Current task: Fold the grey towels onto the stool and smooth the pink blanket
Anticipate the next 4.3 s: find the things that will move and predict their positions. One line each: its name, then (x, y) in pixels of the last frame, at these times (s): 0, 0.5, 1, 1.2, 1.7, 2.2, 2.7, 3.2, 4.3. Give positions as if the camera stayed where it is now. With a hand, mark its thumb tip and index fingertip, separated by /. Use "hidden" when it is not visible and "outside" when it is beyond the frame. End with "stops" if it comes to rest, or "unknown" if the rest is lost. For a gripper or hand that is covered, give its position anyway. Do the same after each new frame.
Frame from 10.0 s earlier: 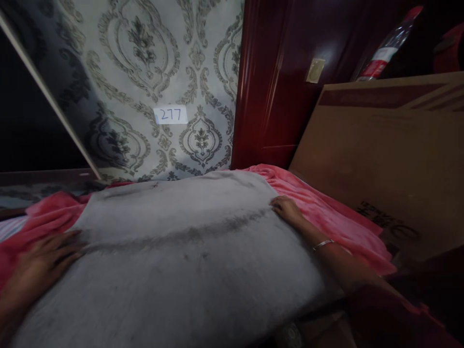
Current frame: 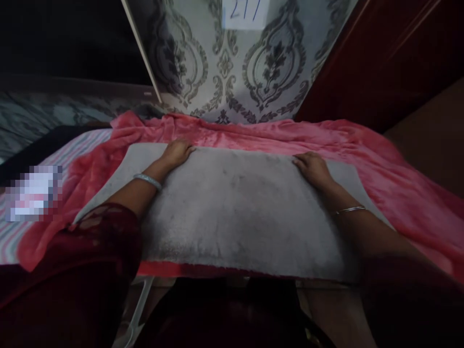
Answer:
grey towel: (236, 203) (242, 201) (242, 201) (243, 201) (240, 201) (242, 199) (246, 201) (216, 188) (238, 183)
left hand: (194, 149)/(192, 151) (193, 149)/(191, 151) (180, 147)/(177, 150) (199, 151)/(198, 149) (207, 151)/(207, 151) (165, 147)/(162, 147) (167, 143)/(160, 144) unknown

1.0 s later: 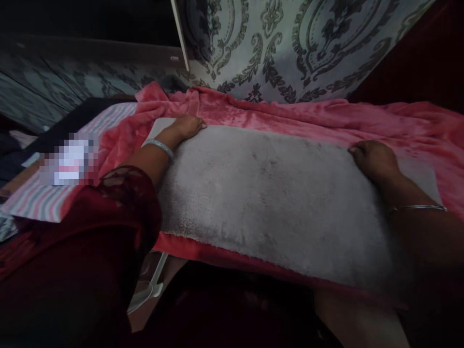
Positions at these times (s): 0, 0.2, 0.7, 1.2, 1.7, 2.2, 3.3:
grey towel: (265, 191) (267, 192) (263, 191) (265, 189) (271, 191) (237, 174) (269, 171)
left hand: (203, 124)/(200, 128) (225, 131)/(223, 128) (234, 131)/(232, 132) (188, 123)/(185, 123) (191, 118)/(183, 120) unknown

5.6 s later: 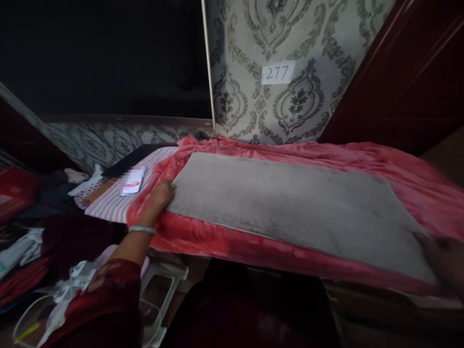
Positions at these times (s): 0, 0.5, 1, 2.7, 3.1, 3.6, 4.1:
grey towel: (279, 197) (281, 195) (278, 194) (283, 194) (278, 193) (270, 186) (270, 186)
left hand: (172, 186)/(170, 187) (172, 184)/(170, 186) (175, 183)/(170, 183) (249, 230)/(256, 230) (249, 218)/(253, 201) (251, 205)/(254, 191) (261, 203)/(263, 184)
right hand: (414, 228)/(419, 233) (421, 231)/(432, 243) (421, 231)/(429, 241) (421, 230)/(432, 238) (420, 230)/(427, 237) (359, 203)/(364, 192) (299, 185)/(297, 173)

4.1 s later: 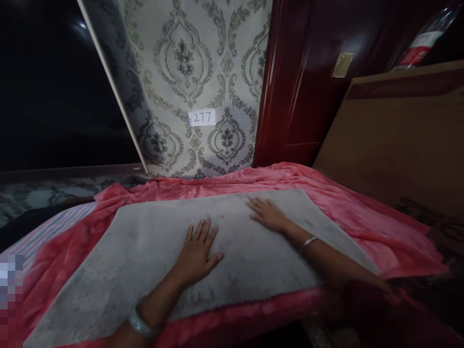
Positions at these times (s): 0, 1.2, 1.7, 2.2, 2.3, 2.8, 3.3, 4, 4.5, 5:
grey towel: (209, 242) (209, 242) (209, 242) (209, 242) (209, 242) (209, 242) (209, 242) (209, 242) (209, 242) (171, 246)
left hand: (220, 256)/(218, 229) (217, 251)/(213, 227) (219, 249)/(214, 226) (213, 247)/(214, 228) (217, 251)/(218, 232) (166, 233)/(167, 219) (161, 284)/(161, 255) (152, 307)/(150, 275) (153, 317)/(145, 282) (62, 319)/(66, 319)
right hand: (252, 218)/(247, 206) (255, 210)/(254, 197) (300, 218)/(301, 204) (207, 269)/(198, 248) (208, 269)/(198, 249) (210, 270)/(199, 254) (185, 257)/(171, 246) (153, 235)/(144, 224) (149, 220)/(145, 211) (142, 216)/(145, 210)

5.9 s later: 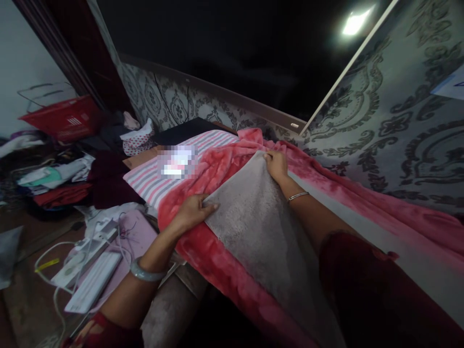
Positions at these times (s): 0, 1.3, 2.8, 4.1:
grey towel: (337, 259) (358, 272) (349, 259) (349, 259)
left hand: (220, 204)/(216, 206) (217, 202)/(210, 202) (239, 227)/(236, 201) (254, 227)/(251, 203)
right hand: (266, 154)/(264, 154) (299, 188)/(299, 178) (260, 183)/(254, 169) (307, 250)/(297, 222)

